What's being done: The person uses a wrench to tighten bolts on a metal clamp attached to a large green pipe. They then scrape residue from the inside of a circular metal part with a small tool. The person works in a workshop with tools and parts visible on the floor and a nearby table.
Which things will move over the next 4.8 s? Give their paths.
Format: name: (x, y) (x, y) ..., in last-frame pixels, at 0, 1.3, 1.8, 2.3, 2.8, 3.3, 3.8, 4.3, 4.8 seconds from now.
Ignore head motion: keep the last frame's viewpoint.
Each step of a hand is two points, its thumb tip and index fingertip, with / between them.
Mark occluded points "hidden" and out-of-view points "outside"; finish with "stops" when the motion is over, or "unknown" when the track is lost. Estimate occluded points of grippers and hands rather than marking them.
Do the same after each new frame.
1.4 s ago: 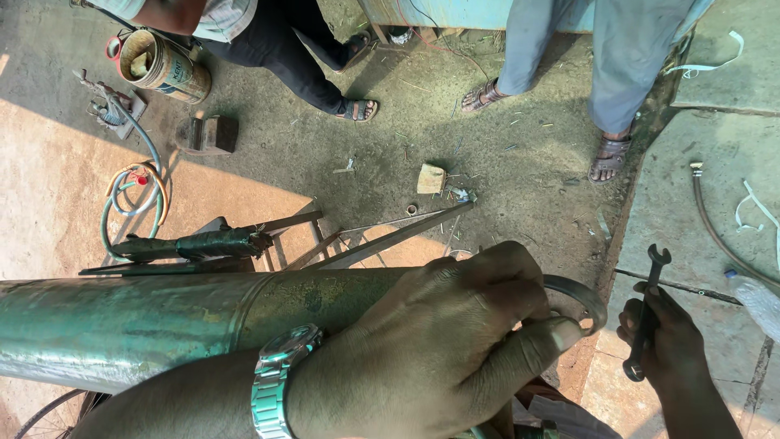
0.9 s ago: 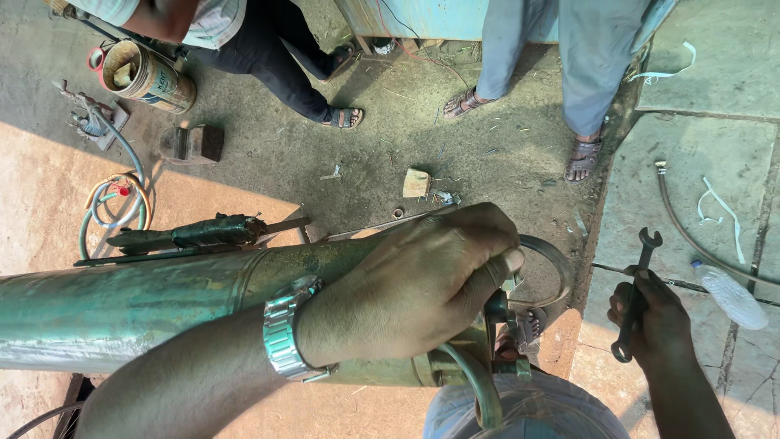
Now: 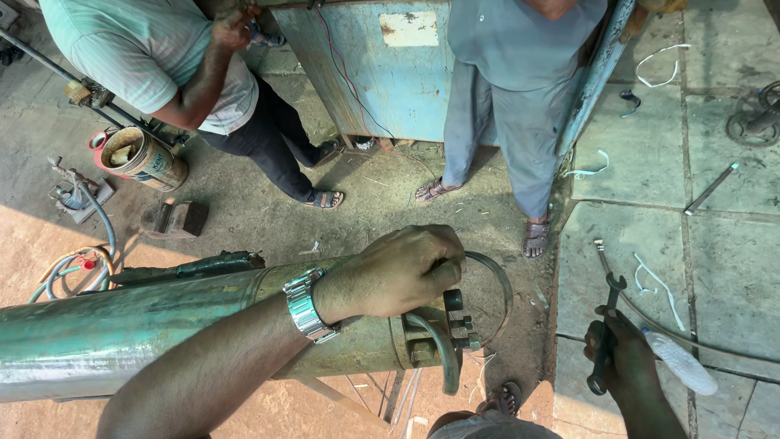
left hand: (465, 268)/(454, 274) (468, 277)/(474, 259) (461, 282)/(445, 279) (463, 260)/(471, 244) (460, 267)/(455, 264) (467, 274)/(470, 266) stops
right hand: (611, 312)/(597, 309) (616, 320)/(603, 316) (607, 316)/(593, 314) (604, 316)/(591, 316) (609, 316)/(595, 316) (609, 323)/(596, 323) (619, 324)/(606, 323) (617, 323)/(603, 322) (610, 322)/(596, 322)

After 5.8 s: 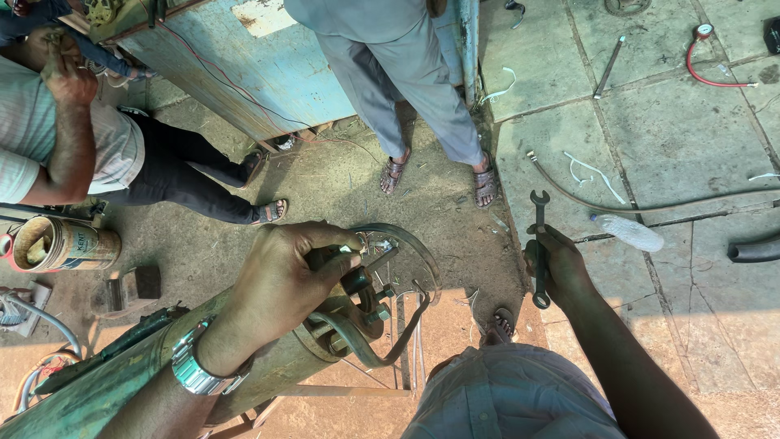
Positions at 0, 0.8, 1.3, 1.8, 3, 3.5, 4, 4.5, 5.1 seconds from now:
dark combination wrench: (540, 249) (554, 270) (579, 258) (572, 245) (523, 239) (476, 234) (432, 268) (436, 271) (448, 258)
left hand: (354, 260)/(361, 246) (362, 268)/(353, 248) (364, 273)/(349, 246) (368, 271)/(353, 240) (364, 265)/(356, 254) (341, 249)/(347, 209) (341, 254)/(346, 206) (342, 256)/(346, 203) (360, 256)/(356, 244)
right hand: (542, 229)/(529, 233) (559, 250)/(546, 253) (584, 238)/(572, 240) (573, 229)/(561, 229) (526, 246)/(520, 257) (489, 261)/(475, 242) (450, 294)/(431, 259) (458, 296)/(441, 255) (462, 289)/(450, 249)

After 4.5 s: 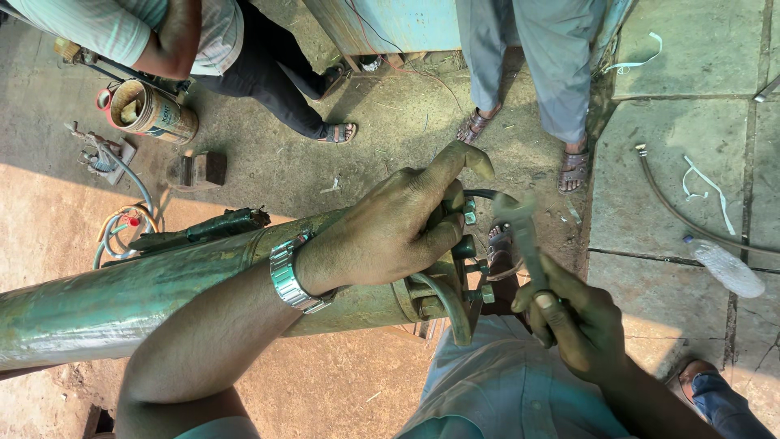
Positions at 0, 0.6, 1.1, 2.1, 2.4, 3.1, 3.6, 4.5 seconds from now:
dark combination wrench: (534, 263) (555, 255) (517, 258) (544, 308) (534, 308) (527, 293) (508, 249) (527, 287)
left hand: (456, 226)/(482, 169) (473, 230)/(468, 215) (468, 203)/(486, 196) (471, 240)/(481, 210) stops
right hand: (550, 297)/(547, 249) (558, 292)/(563, 248) (544, 295)/(540, 245) (542, 326)/(536, 315) (543, 326)/(531, 312) (530, 310)/(518, 303) (478, 275)/(480, 260) (531, 297)/(524, 308)

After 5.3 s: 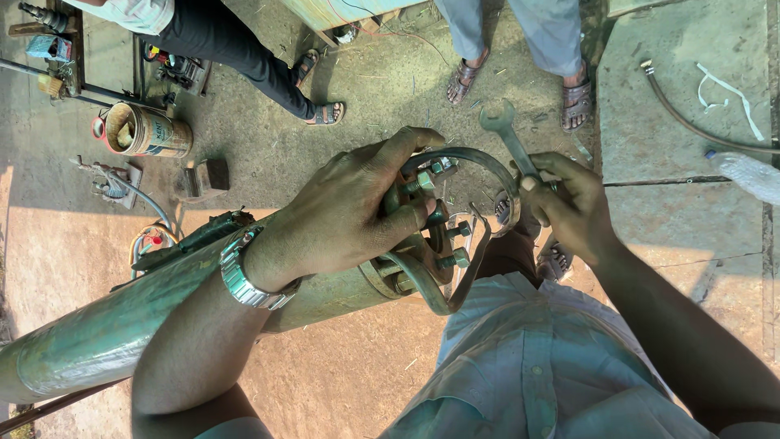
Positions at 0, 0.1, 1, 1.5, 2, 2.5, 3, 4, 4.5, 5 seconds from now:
dark combination wrench: (523, 161) (513, 160) (469, 143) (482, 155) (482, 181) (495, 161) (468, 143) (471, 141) (473, 141) (466, 141)
left hand: (429, 207)/(437, 142) (430, 211)/(439, 149) (424, 213)/(431, 143) (424, 216)/(431, 144) (418, 216)/(413, 157) (426, 210)/(414, 153) (427, 213)/(412, 156) (429, 213)/(411, 156) (430, 214)/(411, 152) (430, 214)/(413, 146)
right hand: (528, 183)/(519, 167) (517, 179)/(509, 173) (433, 183)/(431, 164) (437, 184)/(432, 167) (484, 186)/(476, 171) (482, 180)/(478, 160) (459, 178)/(447, 149) stops

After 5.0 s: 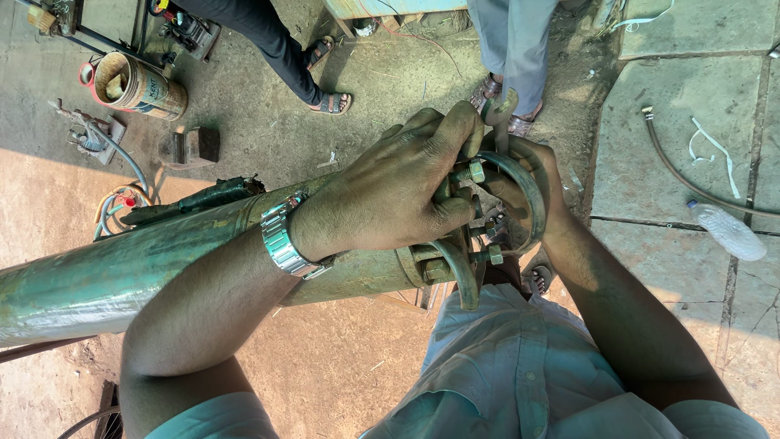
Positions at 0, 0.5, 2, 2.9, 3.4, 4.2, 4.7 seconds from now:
dark combination wrench: (502, 144) (503, 145) (518, 193) (550, 242) (553, 261) (557, 256) (579, 256)
left hand: (469, 206)/(469, 134) (467, 204)/(469, 138) (468, 207)/(468, 152) (477, 193)/(473, 165) (473, 194)/(473, 169) (472, 197)/(472, 162) (473, 194)/(474, 159)
right hand: (487, 178)/(479, 153) (488, 177)/(478, 156) (517, 183)/(506, 176) (543, 248)/(538, 226) (557, 271)/(558, 248) (571, 263)/(575, 242) (592, 264)/(582, 252)

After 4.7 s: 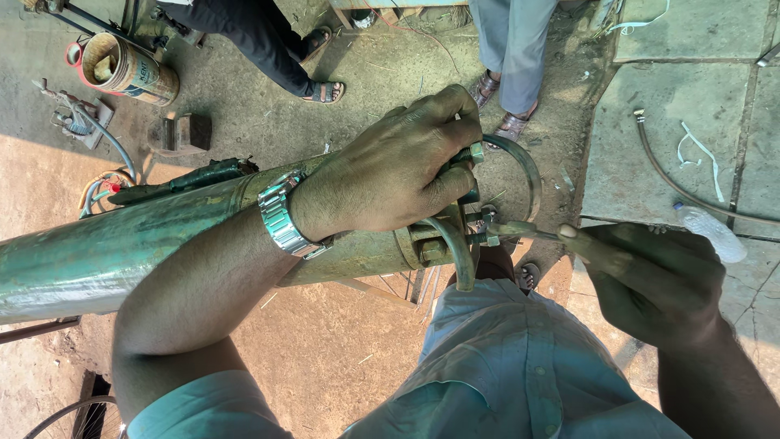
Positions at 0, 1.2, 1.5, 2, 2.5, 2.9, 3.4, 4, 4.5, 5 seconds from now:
dark combination wrench: (573, 240) (588, 253) (598, 254) (603, 246) (594, 246) (626, 204) (529, 118) (532, 90) (594, 80) (608, 75)
left hand: (472, 175)/(473, 141) (472, 176)/(471, 142) (469, 177)/(469, 146) (470, 174)/(472, 145) (464, 176)/(467, 146) (468, 175)/(463, 152) (470, 183)/(465, 153) (496, 147)/(470, 102) (452, 96)/(415, 90) (427, 97)/(394, 83)
right hand: (585, 249)/(577, 236) (597, 253)/(590, 244) (595, 264)/(578, 250) (594, 253)/(589, 243) (594, 257)/(584, 237) (626, 215)/(637, 177) (541, 135)/(523, 100) (536, 106)/(517, 84) (614, 99)/(584, 72) (619, 93)/(596, 68)

